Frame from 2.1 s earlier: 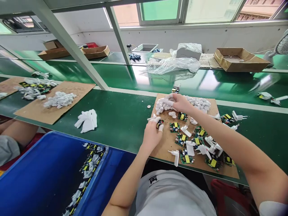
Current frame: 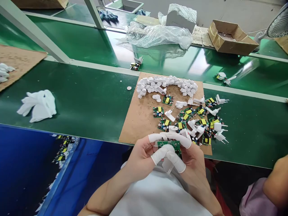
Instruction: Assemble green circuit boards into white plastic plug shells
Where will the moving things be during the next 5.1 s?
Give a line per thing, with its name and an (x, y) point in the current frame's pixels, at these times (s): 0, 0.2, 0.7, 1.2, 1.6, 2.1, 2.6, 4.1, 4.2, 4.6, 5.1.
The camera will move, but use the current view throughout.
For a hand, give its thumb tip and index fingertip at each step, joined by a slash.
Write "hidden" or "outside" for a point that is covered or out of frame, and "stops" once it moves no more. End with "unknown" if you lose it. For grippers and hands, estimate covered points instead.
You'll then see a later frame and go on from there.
left hand: (174, 148)/(173, 140) (174, 151)/(176, 141) (169, 148)/(173, 138) (172, 145)/(174, 139) (167, 143)/(175, 144) (167, 151)/(173, 141) (159, 138)/(169, 132) (165, 150)/(174, 141) unknown
right hand: (164, 151)/(163, 137) (169, 149)/(164, 138) (175, 146)/(167, 131) (173, 148)/(169, 134) (173, 147)/(171, 134) (172, 147)/(166, 137) (160, 150)/(161, 129) (167, 148)/(163, 129) (161, 151)/(160, 130) (164, 154)/(158, 134) (165, 156)/(159, 136)

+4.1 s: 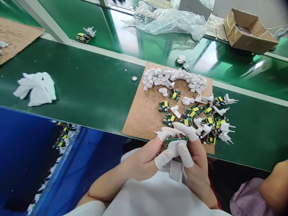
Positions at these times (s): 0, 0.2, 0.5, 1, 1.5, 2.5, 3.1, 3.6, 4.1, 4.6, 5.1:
right hand: (177, 145)/(172, 126) (170, 148)/(169, 126) (172, 151)/(168, 131) (176, 155)/(170, 133) (178, 147)/(169, 136) (178, 146)/(177, 132) (180, 138)/(178, 132) (177, 136)/(170, 132) unknown

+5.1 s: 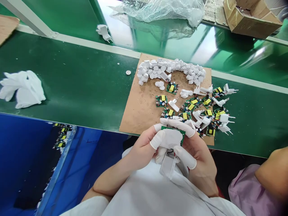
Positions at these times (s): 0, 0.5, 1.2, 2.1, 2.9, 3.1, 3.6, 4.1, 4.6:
green circuit board with white plug: (172, 137) (173, 136) (173, 137) (178, 138) (163, 142) (161, 140) (152, 131) (142, 122) (153, 121)
white putty piece: hidden hidden hidden hidden hidden hidden (143, 80) (149, 80) (163, 125)
left hand: (167, 130)/(174, 134) (171, 131)/(175, 129) (168, 130)/(173, 133) (174, 137)/(179, 139) (149, 126)/(170, 139) (150, 128)/(164, 132) (146, 131)/(150, 111) (130, 122)/(137, 102) (148, 121)/(148, 112)
right hand: (175, 149)/(167, 121) (167, 141)/(169, 118) (177, 135)/(166, 121) (176, 134)/(170, 127) (173, 148)/(169, 140) (175, 144)/(163, 139) (150, 88)/(143, 87) (149, 82)/(148, 85) (168, 127)/(162, 127)

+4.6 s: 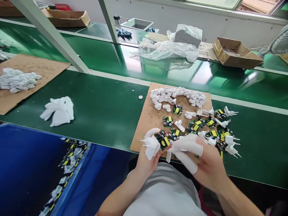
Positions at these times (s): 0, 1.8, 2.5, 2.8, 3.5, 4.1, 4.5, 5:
green circuit board with white plug: (162, 141) (177, 157) (179, 158) (177, 157) stops
white putty piece: (173, 146) (172, 156) (175, 158) (174, 156) (175, 157) (170, 160) (175, 160) (173, 159)
left hand: (159, 141)/(157, 132) (176, 158)/(173, 139) (168, 151)/(169, 145) (170, 149)/(169, 144) (169, 153)/(163, 150) (169, 147)/(165, 146) (169, 152)/(168, 150) (174, 149)/(173, 146)
right hand: (177, 148)/(173, 147) (172, 164)/(173, 152) (177, 173)/(178, 149) (175, 162)/(171, 147) (176, 164)/(175, 150) (173, 169)/(167, 151) (172, 166)/(173, 152) (174, 169)/(173, 148)

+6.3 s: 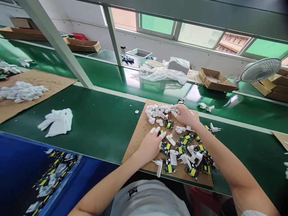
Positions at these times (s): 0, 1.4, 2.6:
white putty piece: hidden (164, 123) (153, 130)
left hand: (157, 144)/(165, 137) (153, 132)/(148, 130) (144, 131)/(142, 129)
right hand: (172, 113)/(171, 112) (163, 126)/(163, 124) (155, 132)/(153, 130)

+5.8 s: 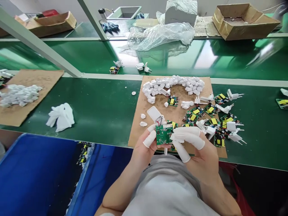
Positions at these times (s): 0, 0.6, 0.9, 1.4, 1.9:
green circuit board with white plug: (164, 134) (173, 141) (173, 142) (168, 146) (170, 145)
white putty piece: (173, 138) (179, 144) (176, 144) (171, 149) (169, 147)
left hand: (156, 130)/(163, 124) (171, 138)/(176, 127) (170, 139)/(176, 129) (167, 142)/(175, 131) (166, 143)/(173, 131)
right hand: (176, 142)/(173, 139) (180, 145)/(179, 144) (179, 145)/(178, 146) (169, 157)/(172, 141) (170, 150)/(170, 138)

